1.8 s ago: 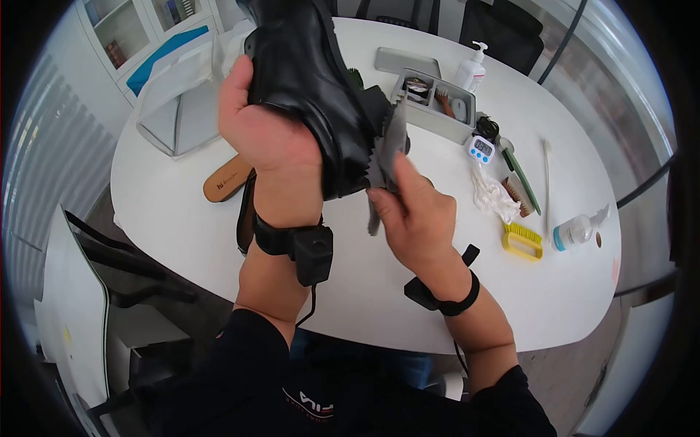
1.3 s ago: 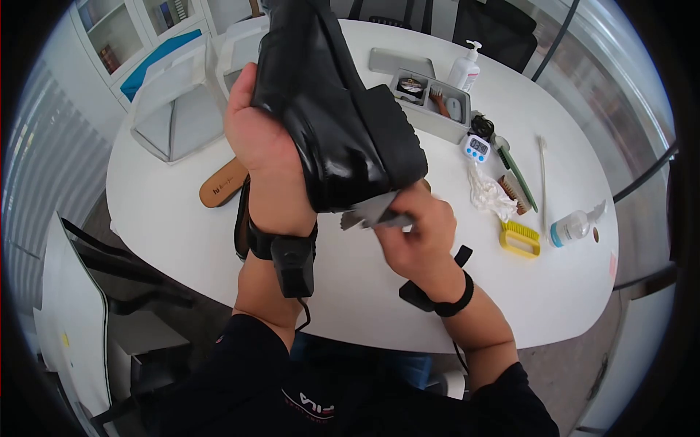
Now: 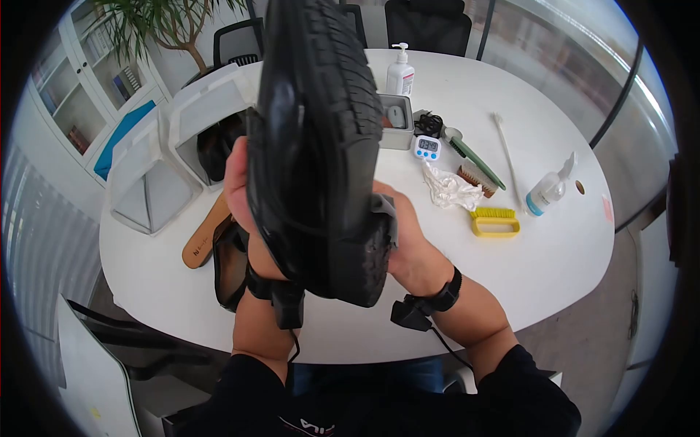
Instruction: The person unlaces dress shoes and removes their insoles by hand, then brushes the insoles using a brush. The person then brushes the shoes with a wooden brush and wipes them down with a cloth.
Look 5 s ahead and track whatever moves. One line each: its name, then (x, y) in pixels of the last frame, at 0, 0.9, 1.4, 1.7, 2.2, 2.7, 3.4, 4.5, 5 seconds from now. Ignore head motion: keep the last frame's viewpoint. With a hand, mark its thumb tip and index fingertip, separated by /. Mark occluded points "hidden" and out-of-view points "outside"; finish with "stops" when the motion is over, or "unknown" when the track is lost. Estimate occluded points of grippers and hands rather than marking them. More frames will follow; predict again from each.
black leather dress shoe: (317, 153) (435, 199) (365, 231) (358, 233) (348, 225) (347, 200) (343, 212) (335, 230) (342, 202)
grey polishing cloth: (383, 219) (533, 162) (399, 176) (365, 191) (366, 199) (377, 180) hidden (332, 230) (305, 242)
left hand: (232, 144)/(266, 118) (421, 199)/(420, 192) (382, 214)/(371, 225) (361, 233)/(364, 228) (343, 217)/(349, 214) (361, 208)/(367, 193) (339, 213)/(357, 201) (381, 247)/(384, 234) (376, 241)/(377, 223)
right hand: (363, 186)/(335, 174) (555, 123)/(539, 108) (405, 159)/(401, 148) (380, 192)/(378, 183) (375, 215)/(374, 207) (389, 204)/(389, 194) (379, 238)/(377, 238) (352, 242)/(350, 233) (333, 265)/(326, 253)

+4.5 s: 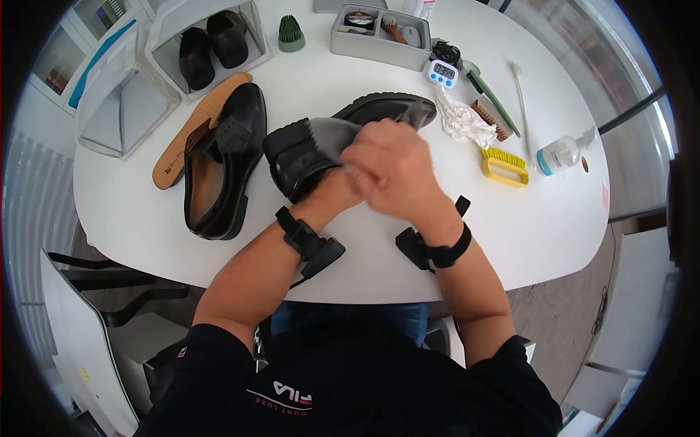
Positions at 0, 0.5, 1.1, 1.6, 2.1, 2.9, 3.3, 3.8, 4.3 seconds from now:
black leather dress shoe: (334, 142) (346, 110) (328, 135) (320, 145) (339, 136) (328, 125) (324, 133) (331, 135) (335, 133)
grey polishing cloth: (334, 138) (299, 149) (309, 132) (309, 125) (367, 78) (337, 113) (336, 130) (339, 159) (348, 154)
left hand: (387, 168)/(392, 152) (382, 159)/(386, 139) (375, 159)/(373, 150) (374, 150)/(373, 138) (373, 156)/(372, 150) (377, 155)/(375, 135) (375, 148)/(373, 129) (377, 145)/(381, 144) (375, 151)/(374, 141)
right hand: (357, 155)/(356, 144) (332, 181)/(325, 165) (332, 158)/(335, 140) (330, 159)/(325, 143) (358, 126)/(370, 97) (324, 184)/(302, 168) (357, 143)/(347, 130) (362, 158)/(362, 139) (368, 137)/(371, 135)

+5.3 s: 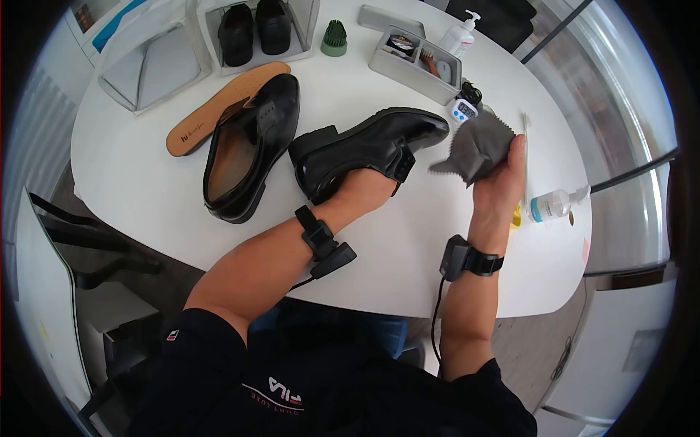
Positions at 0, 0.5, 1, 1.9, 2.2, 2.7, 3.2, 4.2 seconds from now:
black leather dress shoe: (363, 151) (343, 154) (344, 159) (353, 150) (366, 150) (364, 136) (378, 121) (374, 113)
grey polishing cloth: (478, 149) (353, 136) (368, 124) (368, 116) (387, 112) (416, 106) (426, 94) (439, 110)
left hand: (389, 170)/(396, 154) (399, 174)/(400, 158) (395, 174)/(400, 161) (399, 163)/(401, 149) (400, 162)/(396, 159) (390, 154)/(395, 137) (374, 135)/(382, 112) (358, 129)/(372, 113)
right hand: (513, 133)/(488, 123) (357, 180)/(360, 153) (347, 179)/(366, 140) (359, 147)/(371, 122) (441, 124)/(443, 114) (405, 139)/(403, 125) (416, 153)/(419, 128) (411, 151)/(424, 134)

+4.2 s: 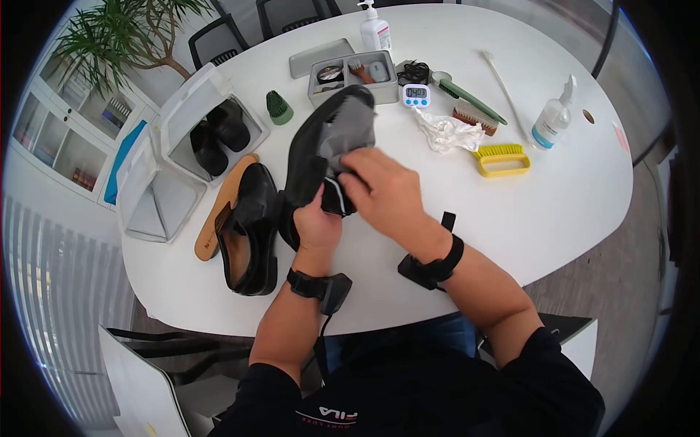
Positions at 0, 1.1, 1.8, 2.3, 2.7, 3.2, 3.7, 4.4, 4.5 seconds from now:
black leather dress shoe: (317, 162) (328, 155) (329, 148) (344, 153) (318, 140) (346, 147) (292, 150) (303, 143) (295, 148)
grey polishing cloth: (348, 131) (347, 164) (376, 143) (384, 170) (358, 138) (401, 114) (327, 167) (347, 140) (342, 149)
left hand: (312, 182)/(317, 162) (302, 176)/(321, 157) (289, 177)/(308, 151) (344, 189)/(342, 168) (322, 180)/(323, 155) (335, 205)/(346, 153) (249, 180)/(289, 150) (344, 212)/(342, 160) (283, 180)/(322, 151)
right hand: (347, 180)/(347, 160) (344, 215)/(358, 211) (379, 140)/(374, 119) (390, 129)/(391, 95) (343, 176)/(351, 139) (364, 168)/(391, 103) (312, 226)/(321, 175) (336, 202)/(341, 147) (328, 208)/(327, 164)

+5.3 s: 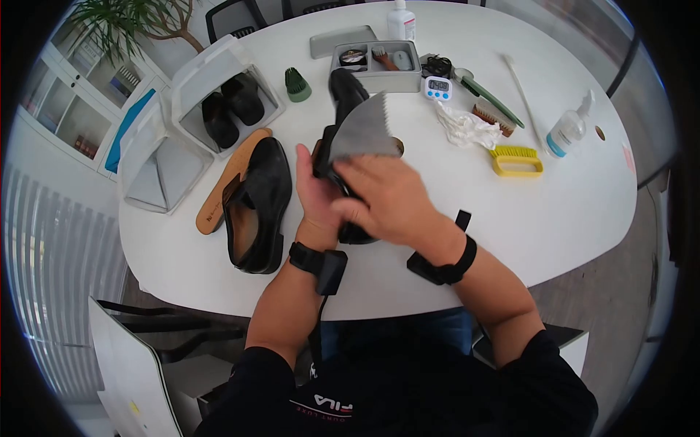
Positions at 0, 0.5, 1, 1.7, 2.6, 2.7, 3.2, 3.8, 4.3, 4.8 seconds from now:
black leather dress shoe: (348, 151) (368, 166) (347, 165) (356, 170) (337, 164) (337, 165) (356, 167) (364, 160) (374, 137) (380, 142)
grey polishing cloth: (364, 133) (381, 99) (321, 140) (383, 135) (348, 210) (354, 207) (369, 152) (394, 128) (430, 90) (431, 97)
left hand: (302, 146)/(343, 133) (318, 145)/(362, 135) (290, 142)/(325, 125) (318, 147)/(346, 135) (303, 145)/(325, 132) (304, 146)/(323, 133) (327, 151)/(346, 139) (339, 160)/(358, 141) (383, 193)/(381, 163) (403, 211)/(403, 186)
right hand: (338, 207)/(342, 164) (362, 168)/(371, 131) (350, 187)/(344, 162) (377, 161)/(378, 153) (358, 244)/(359, 246) (367, 236)/(367, 239) (367, 162)/(369, 155) (395, 134)/(398, 114) (423, 117)/(427, 99) (424, 128)/(424, 107)

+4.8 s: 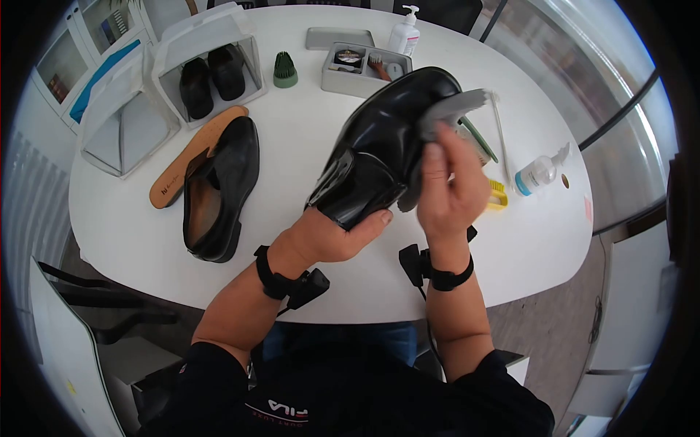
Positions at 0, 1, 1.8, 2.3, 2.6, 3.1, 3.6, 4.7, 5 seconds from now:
black leather dress shoe: (377, 147) (339, 174) (337, 183) (331, 186) (348, 181) (342, 182) (333, 180) (344, 147) (342, 108)
grey polishing cloth: (443, 118) (394, 140) (344, 151) (301, 176) (285, 179) (368, 145) (305, 173) (415, 111) (372, 156)
left hand: (386, 220)/(391, 196) (367, 212)/(363, 200) (370, 225)/(378, 209) (370, 212)/(371, 201) (376, 215)/(374, 206) (383, 215)/(367, 217) (382, 207)/(374, 202) (373, 176)/(369, 163) (300, 136)/(323, 114)
right hand: (428, 145)/(435, 126) (393, 146)/(393, 137) (332, 177)/(342, 156) (299, 205)/(314, 171) (261, 240)/(266, 209) (386, 148)/(396, 132) (304, 195)/(294, 174) (429, 123)/(425, 110) (349, 169)/(348, 169)

